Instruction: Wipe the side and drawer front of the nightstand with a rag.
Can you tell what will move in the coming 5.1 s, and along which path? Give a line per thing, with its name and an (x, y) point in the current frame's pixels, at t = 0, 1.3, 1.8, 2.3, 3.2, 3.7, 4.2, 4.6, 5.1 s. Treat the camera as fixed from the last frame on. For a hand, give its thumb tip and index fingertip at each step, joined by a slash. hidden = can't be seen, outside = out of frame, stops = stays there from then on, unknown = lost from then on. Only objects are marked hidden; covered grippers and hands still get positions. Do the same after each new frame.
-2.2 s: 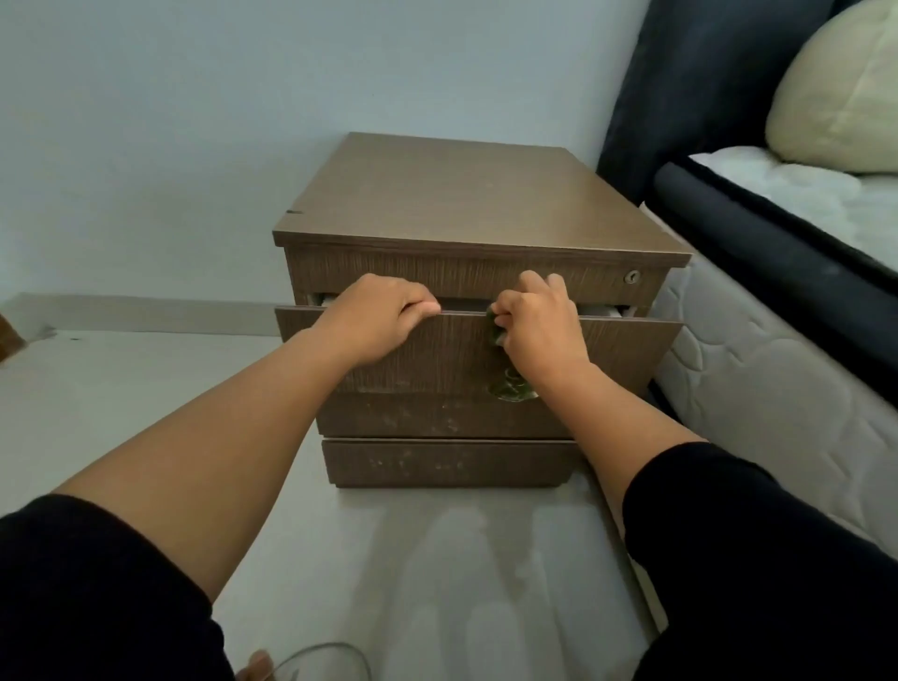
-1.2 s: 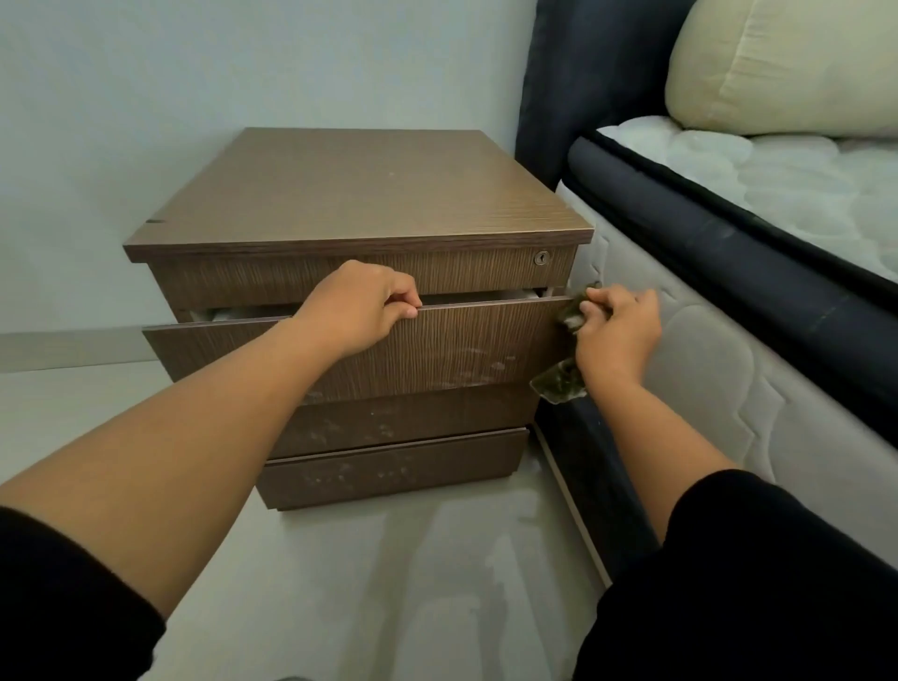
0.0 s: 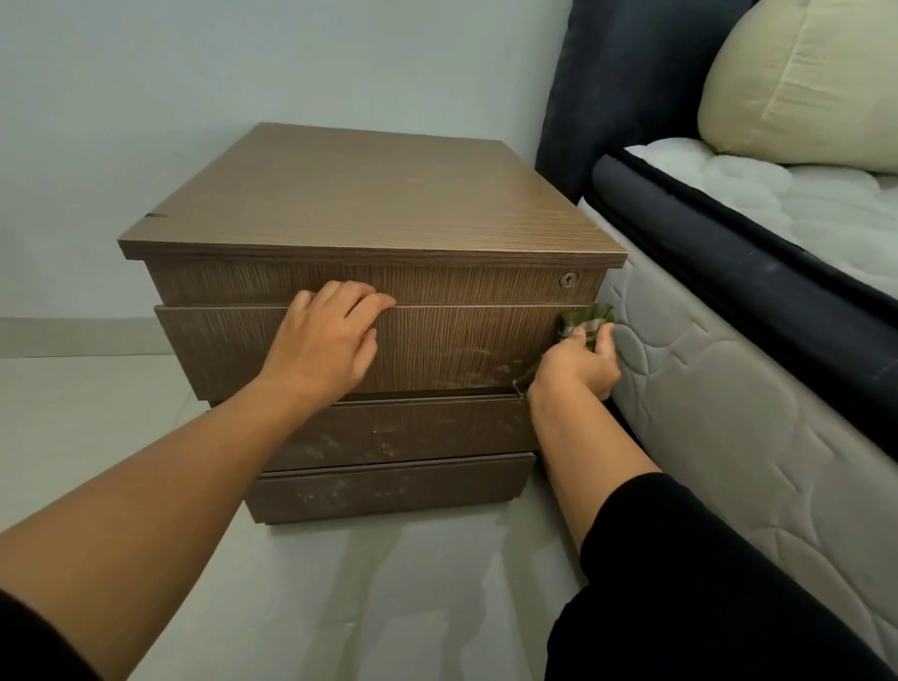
green plaid rag: (578, 327) (178, 337) (96, 401) (204, 354) (308, 362) (387, 362) (486, 360) (542, 368) (577, 401)
left hand: (369, 332)/(384, 302) (101, 329)/(148, 293) (29, 349)/(73, 310) (105, 326)/(160, 307) (236, 391)/(210, 345) (308, 405)/(299, 345) (392, 409)/(394, 348) (434, 418)/(445, 361) (450, 436)/(462, 385)
right hand: (578, 330)/(603, 325) (189, 351)/(197, 329) (135, 405)/(107, 395) (190, 401)/(210, 407) (316, 416)/(310, 415) (394, 402)/(393, 405) (497, 405)/(491, 407) (554, 400)/(550, 406) (600, 404)/(576, 395)

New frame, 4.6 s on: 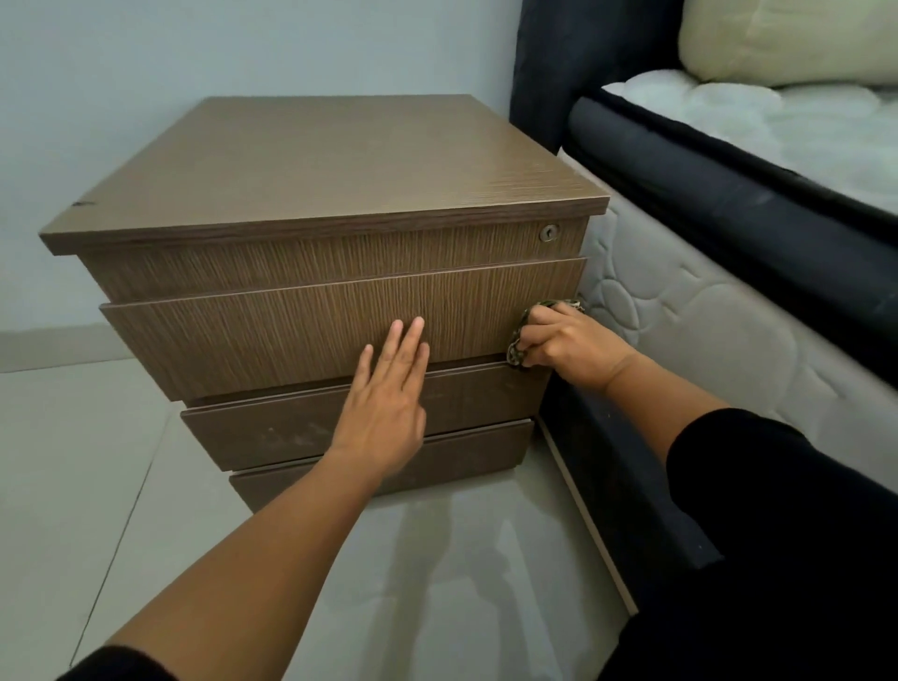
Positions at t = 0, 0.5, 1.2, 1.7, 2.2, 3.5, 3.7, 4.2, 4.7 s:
green plaid rag: (528, 333) (568, 364) (580, 426) (610, 415) (533, 417) (253, 483) (224, 487) (185, 488) (314, 477)
short wood-grain drawer: (365, 418) (365, 418) (379, 418) (373, 451) (371, 448) (336, 458) (328, 459) (332, 463) (336, 454)
left hand: (417, 394)/(424, 334) (437, 412)/(446, 358) (456, 413)/(456, 370) (450, 424)/(448, 379) (406, 418)/(404, 395) (119, 410)/(174, 424) (100, 404)/(170, 423) (100, 414)/(169, 438) (131, 409)/(183, 431)
right hand: (543, 365)/(539, 371) (592, 364)/(567, 357) (578, 396)/(550, 347) (606, 369)/(603, 350) (529, 379)/(543, 369) (234, 435)/(263, 404) (208, 440)/(235, 407) (193, 475)/(186, 442) (332, 482)/(310, 416)

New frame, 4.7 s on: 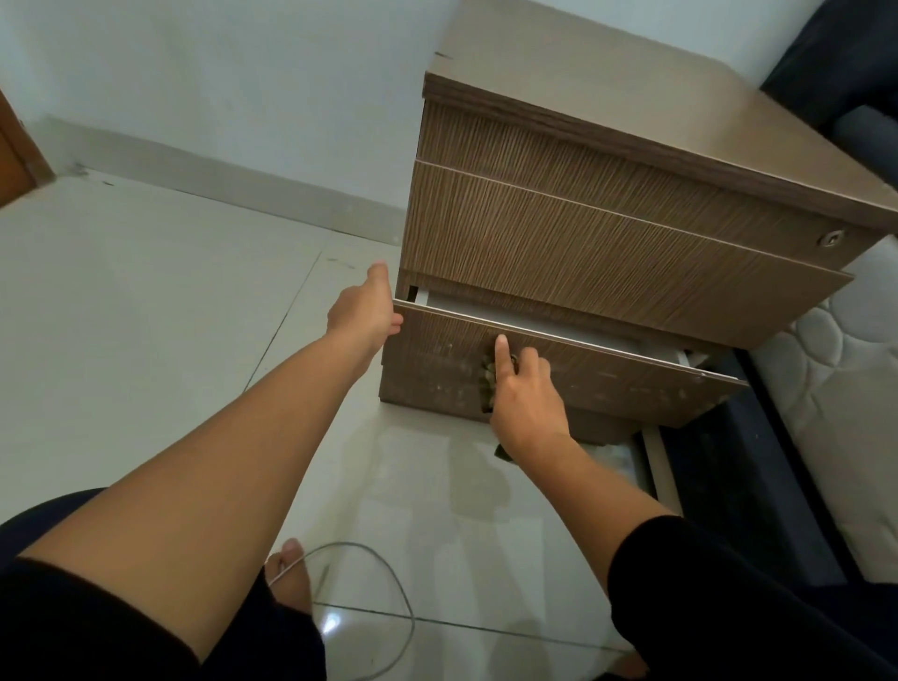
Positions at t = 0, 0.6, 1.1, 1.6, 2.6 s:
green plaid rag: (492, 382) (456, 334) (448, 290) (507, 298) (656, 361)
short wood-grain drawer: (558, 369) (557, 349) stops
left hand: (377, 261)/(392, 298) (377, 252)/(392, 285) (377, 260)/(399, 289) (473, 309)/(431, 286) (600, 374)/(599, 320)
right hand: (507, 392)/(507, 327) (479, 341)/(457, 306) (421, 328)/(413, 327) (490, 343)/(488, 341) (667, 364)/(651, 370)

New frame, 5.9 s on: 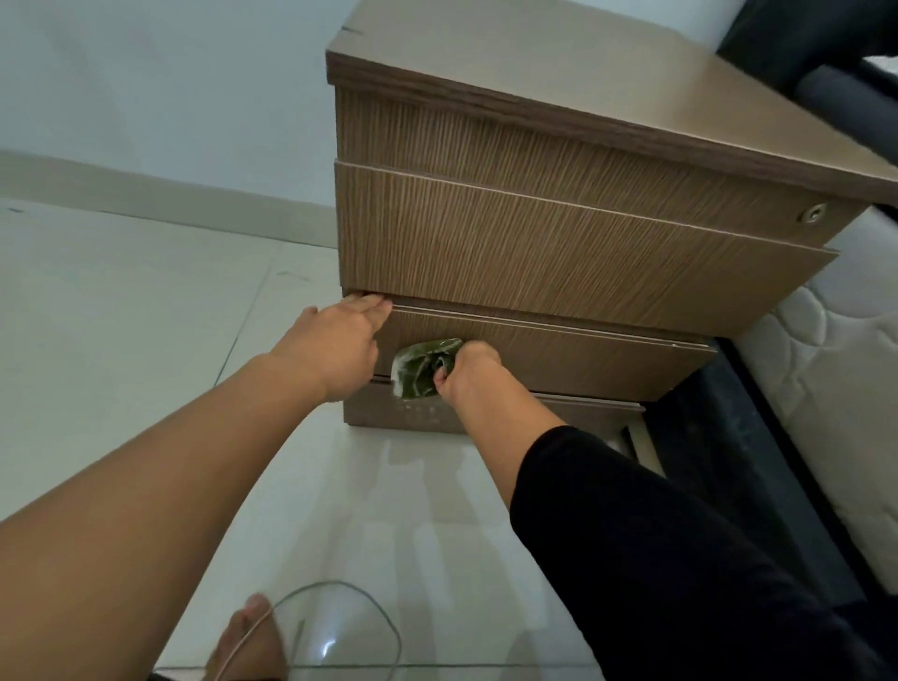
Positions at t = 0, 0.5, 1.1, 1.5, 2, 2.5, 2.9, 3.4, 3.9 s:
green plaid rag: hidden hidden (333, 453) (374, 471) (394, 495) (345, 418) (398, 416) (526, 426) (616, 434)
short wood-grain drawer: (470, 414) (470, 414) (470, 414) (479, 409) (486, 436) stops
left hand: (376, 337)/(388, 291) (318, 335)/(343, 282) (304, 337)/(313, 289) (321, 364)/(332, 320) (331, 423)/(329, 379) (329, 423)/(338, 392) (338, 435)/(365, 396) (396, 433)/(419, 401) (475, 438)/(484, 418)

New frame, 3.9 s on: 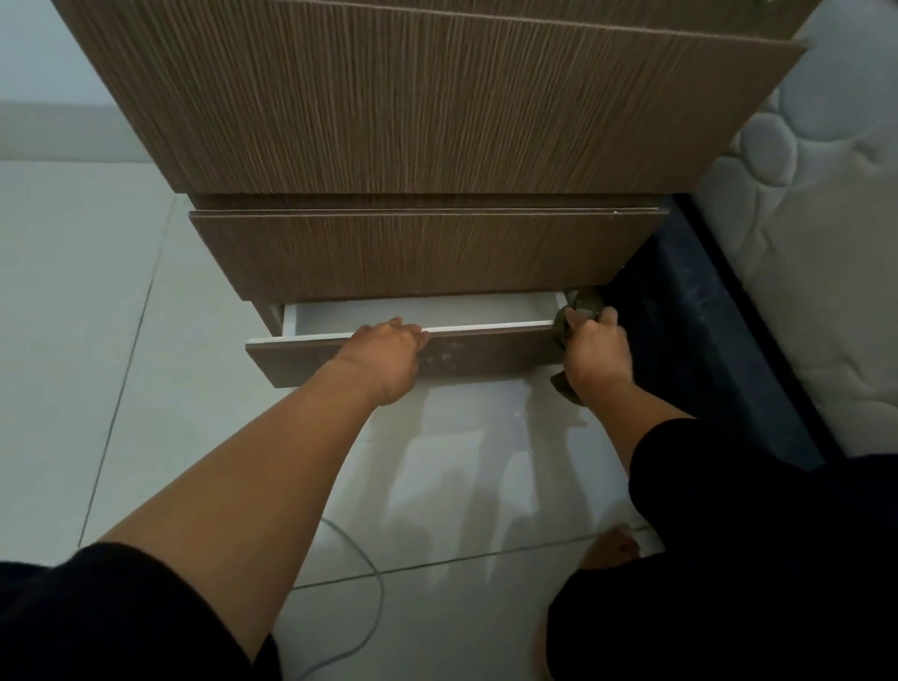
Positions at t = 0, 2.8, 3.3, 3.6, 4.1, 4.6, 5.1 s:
green plaid rag: (572, 326) hidden hidden hidden (299, 341) (291, 325) (312, 331)
short wood-grain drawer: (428, 352) (428, 323) stops
left hand: (412, 353)/(424, 329) (261, 301)/(260, 308) (191, 282)/(239, 324) (171, 289)/(224, 331) (113, 299)/(174, 340) (188, 291)/(237, 320) (259, 323)/(279, 325)

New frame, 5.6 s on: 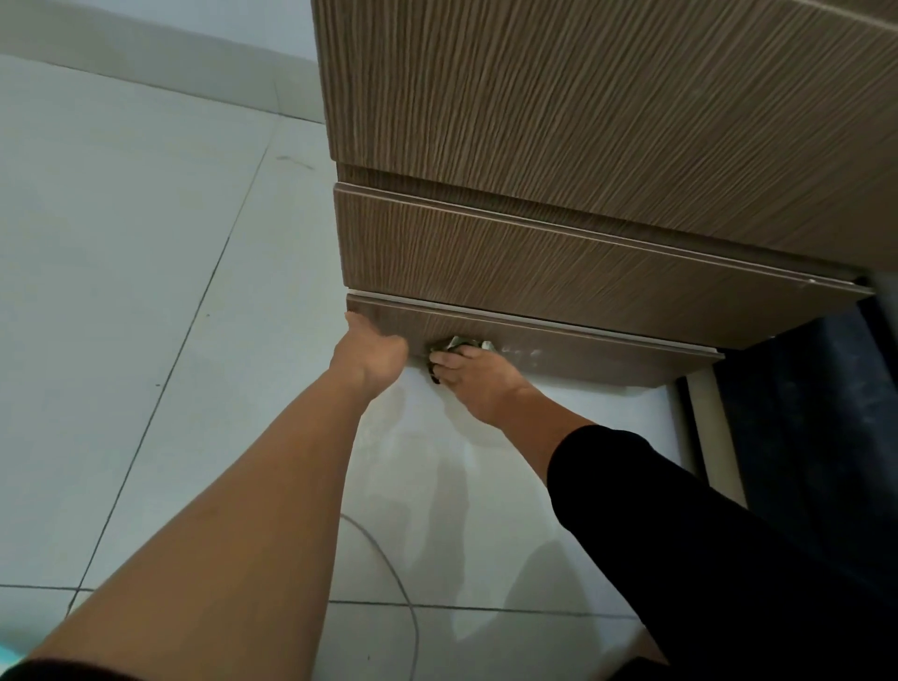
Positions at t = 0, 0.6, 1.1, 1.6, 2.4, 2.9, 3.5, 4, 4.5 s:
green plaid rag: (455, 350) (524, 359) (611, 378) (681, 402) (649, 423) (636, 366) (727, 403) (777, 332) hidden
left hand: (386, 343)/(354, 312) (448, 346)/(395, 320) (502, 361)/(453, 339) (543, 377)/(508, 355) (624, 383)/(598, 406) (629, 310)/(615, 313) (868, 314)/(745, 292) (836, 243)/(780, 255) unknown
right hand: (457, 394)/(429, 368) (529, 395)/(503, 379) (616, 402)/(589, 395) (686, 406)/(670, 400) (677, 408)/(640, 366) (742, 371)/(721, 344) (757, 369)/(709, 312) (850, 285)/(797, 235) unknown

